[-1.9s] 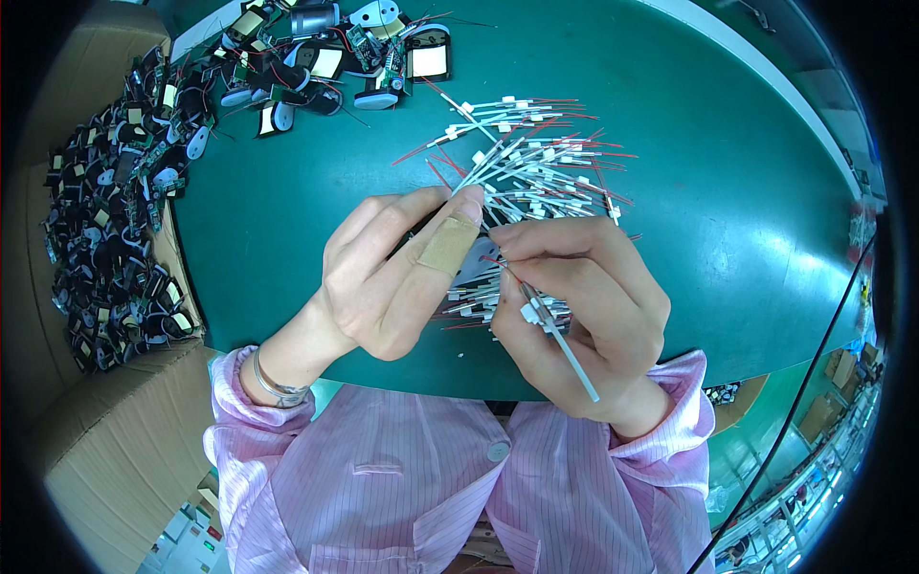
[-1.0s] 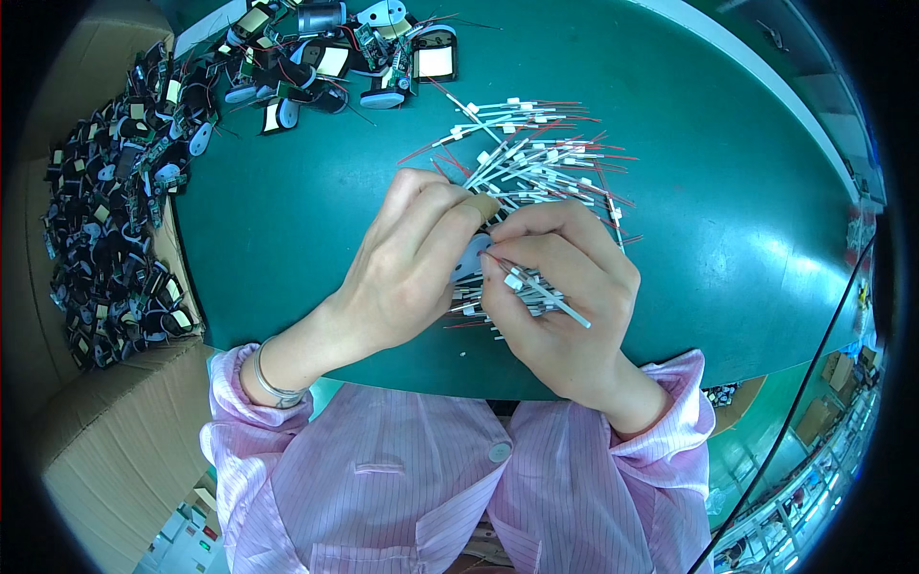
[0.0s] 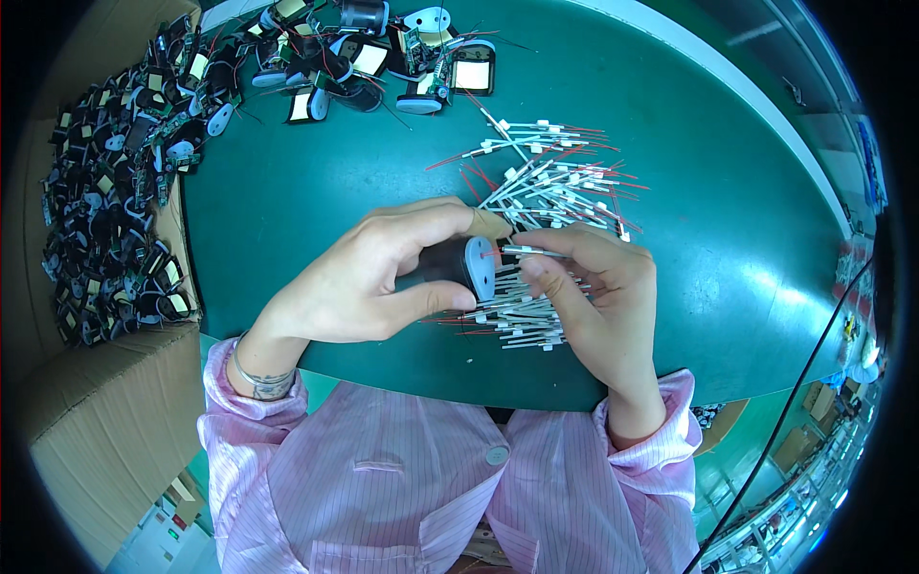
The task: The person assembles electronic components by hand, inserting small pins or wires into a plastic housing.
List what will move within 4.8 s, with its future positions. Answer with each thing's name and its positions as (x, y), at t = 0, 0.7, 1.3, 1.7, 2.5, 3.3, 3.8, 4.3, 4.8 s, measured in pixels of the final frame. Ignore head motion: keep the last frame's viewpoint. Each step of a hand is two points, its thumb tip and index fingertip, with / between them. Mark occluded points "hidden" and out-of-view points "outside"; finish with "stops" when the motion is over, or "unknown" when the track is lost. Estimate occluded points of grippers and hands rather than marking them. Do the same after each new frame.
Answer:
black housing with grey end cap: (459, 267) (459, 256) (499, 254) (577, 202) (755, 64) stops
white tube with red wires: (523, 251) (522, 253) (510, 270) (552, 232) (810, 124) stops
pile of black housings: (345, 60) (345, 60) (345, 60) (345, 60) (299, 45) (292, 130) (255, 132) (280, 137) (309, 135)
left hand: (471, 318)/(498, 238) (468, 275)/(490, 222) (476, 273)/(501, 232) (511, 255)/(524, 187) (162, 107)/(138, 104) (144, 131)/(151, 127) (167, 115)/(131, 142) (157, 114)/(170, 139) (214, 105)/(208, 125)
right hand: (526, 267)/(521, 244) (530, 265)/(532, 258) (526, 279)/(526, 277) (569, 227)/(568, 232) outside (242, 10)/(273, 6) (146, 120)/(136, 99) (195, 126)/(195, 124) (230, 553)/(193, 547)

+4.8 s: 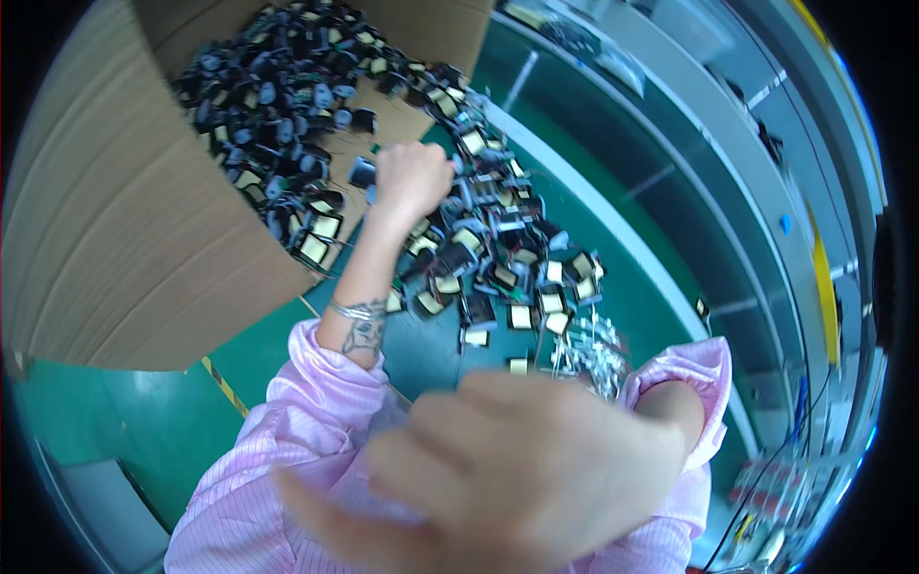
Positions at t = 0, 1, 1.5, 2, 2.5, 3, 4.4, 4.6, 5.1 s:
black housing with grey end cap: hidden hidden hidden (597, 309) (588, 371) (577, 380) (592, 385) (593, 385) (602, 391)
white tube with red wires: hidden hidden (564, 397) (616, 382) (633, 397) (617, 404) (649, 405) (648, 407) (649, 424)
left hand: (454, 168)/(430, 171) (464, 186)/(469, 177) (564, 305)/(571, 292) (589, 310)/(595, 292) (586, 372)/(610, 374) (591, 401)/(595, 400) (600, 401)/(614, 377) (596, 413)/(614, 374) (596, 431)/(614, 380)
right hand: (411, 483)/(369, 463) (568, 496)/(560, 464) (575, 404)/(578, 390) (627, 389)/(626, 383) (664, 396)/(651, 390) (609, 403)/(620, 387) (628, 397)/(632, 392) (625, 396)/(631, 390) (621, 410)/(634, 408)

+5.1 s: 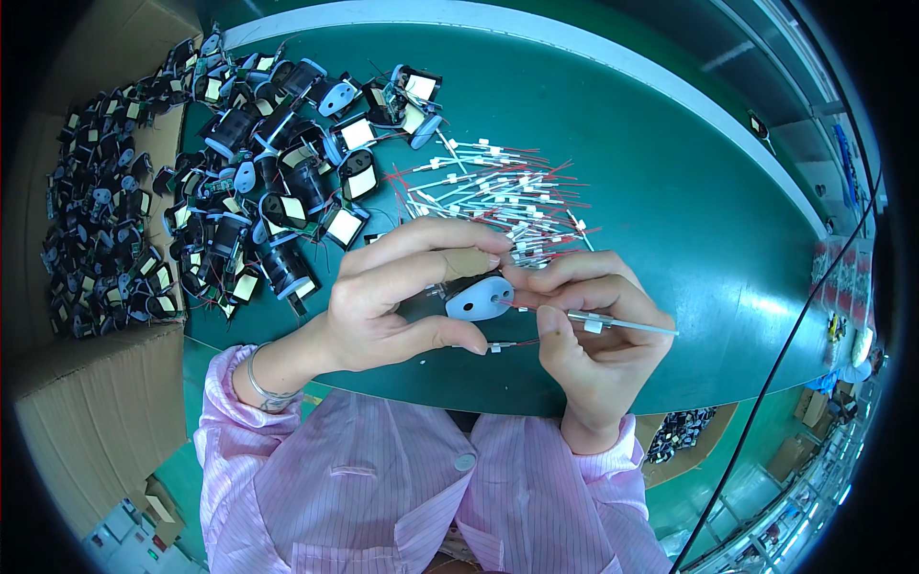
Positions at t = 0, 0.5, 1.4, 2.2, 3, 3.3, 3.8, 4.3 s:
white tube with red wires: (595, 321) (579, 328) (571, 326) (567, 334) (571, 327) (569, 329) (570, 336) (570, 337)
right hand: (528, 309)/(548, 303) (515, 318)/(539, 299) (515, 320)/(539, 304) (513, 326)/(536, 309) (515, 324)/(537, 312) (512, 324)/(534, 312) stops

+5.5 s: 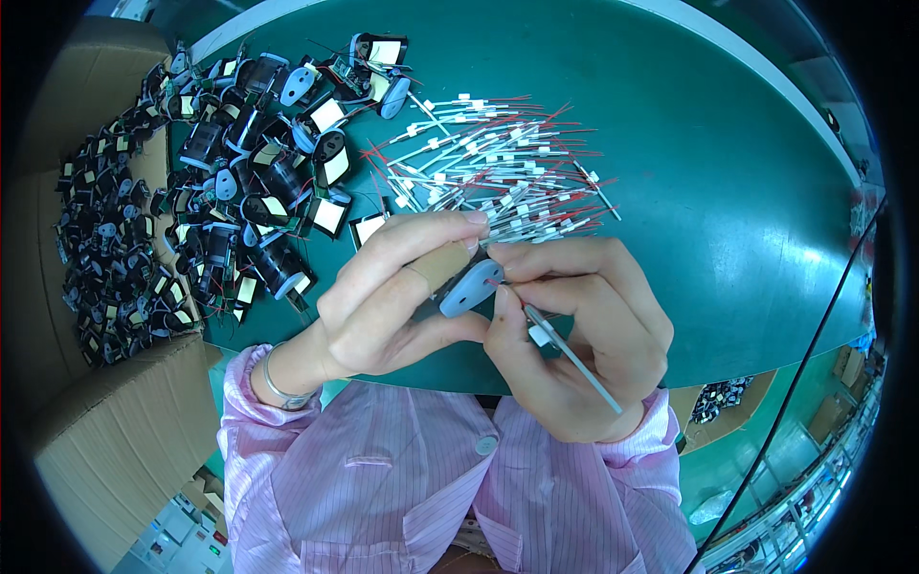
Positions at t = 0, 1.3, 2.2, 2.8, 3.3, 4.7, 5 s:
black housing with grey end cap: (465, 283) (435, 270) outside stops
white tube with red wires: (546, 329) (281, 327) outside outside outside hidden hidden
black housing with grey end cap: (333, 158) (333, 158) (341, 158) (290, 200) (376, 263) (440, 266) (443, 280)
white tube with red wires: (498, 328) (498, 328) (498, 328) (481, 343) (496, 267) (589, 247) (586, 285)
left hand: (490, 333)/(469, 244) (457, 279)/(465, 240) (339, 150)/(325, 134) (307, 187)/(285, 140) (422, 286)/(433, 280) (455, 294)/(461, 213) (465, 305)/(465, 222)
right hand: (499, 297)/(523, 284) (512, 276)/(503, 250) (603, 41)/(615, 36) (494, 340)/(485, 324) (522, 264)/(523, 237) (521, 269)/(525, 253) (507, 290)/(516, 273)

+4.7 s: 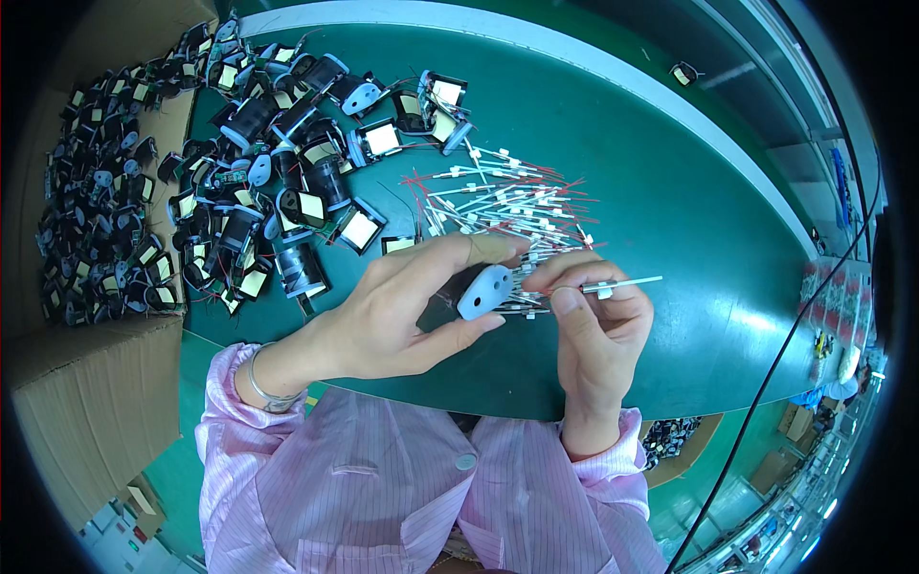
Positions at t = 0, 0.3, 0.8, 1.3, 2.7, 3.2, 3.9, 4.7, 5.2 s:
black housing with grey end cap: (474, 290) (487, 300) (496, 301) (508, 302) (513, 304) (515, 303) (470, 287) (466, 280) (519, 192)
white tube with red wires: (603, 287) (602, 312) (602, 325) (592, 332) (594, 335) (588, 338) (509, 291) (507, 286) (563, 212)
left hand: (486, 314)/(509, 249) (490, 325)/(517, 257) (487, 329)/(513, 263) (498, 334)/(524, 275) (488, 348)/(518, 275) (483, 343)/(526, 276) (480, 315)/(491, 263) (468, 303)/(490, 263) (356, 201)/(350, 181)
right hand: (547, 299)/(555, 287) (534, 314)/(549, 301) (530, 326)/(547, 309) (519, 329)/(539, 312) (514, 336)/(534, 318) (515, 338)/(534, 321) (509, 312)/(520, 290) (516, 298)/(519, 284) (599, 195)/(575, 213)

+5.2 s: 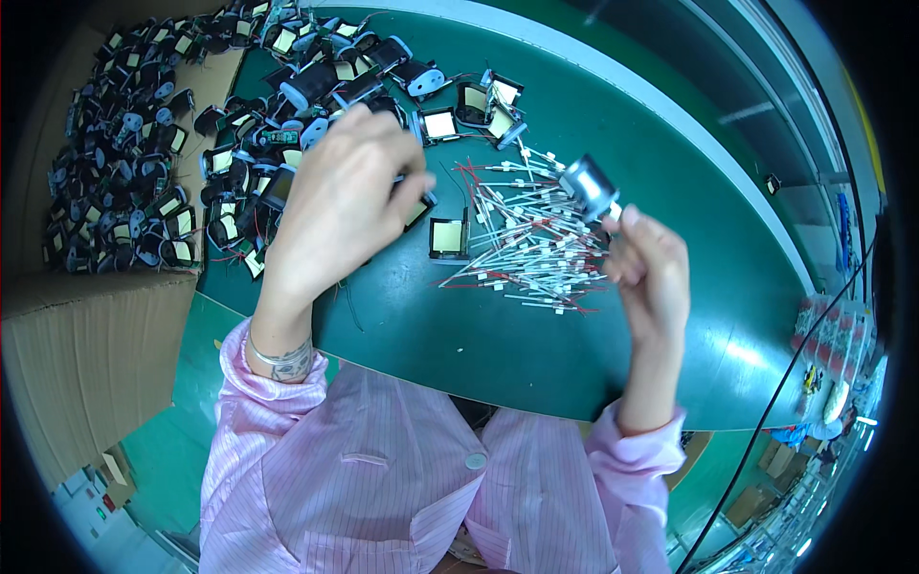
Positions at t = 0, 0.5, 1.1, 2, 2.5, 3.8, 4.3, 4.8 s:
black housing with grey end cap: (589, 187) (657, 36) stops
white tube with red wires: (616, 212) (662, 58) stops
black housing with grey end cap: (416, 210) (388, 124) (484, 178) (476, 251) (458, 268) (468, 278) (470, 229) (515, 221)
white tube with red wires: hidden hidden (575, 261) (529, 271) (517, 288) (594, 301) (641, 281) (645, 270)
left hand: (413, 177)/(411, 156) (419, 193)/(430, 180) (461, 163)/(504, 131) (527, 291)/(513, 271) (496, 296)/(497, 279) (518, 306)/(520, 298) (517, 257)/(527, 234) (520, 253)/(543, 200)
right hand: (635, 206)/(612, 221) (516, 277)/(512, 271) (594, 248)/(585, 227) (547, 293)/(558, 252) (527, 301)/(532, 273) (558, 317)/(566, 290) (590, 287)/(593, 273) (602, 266)/(606, 252)

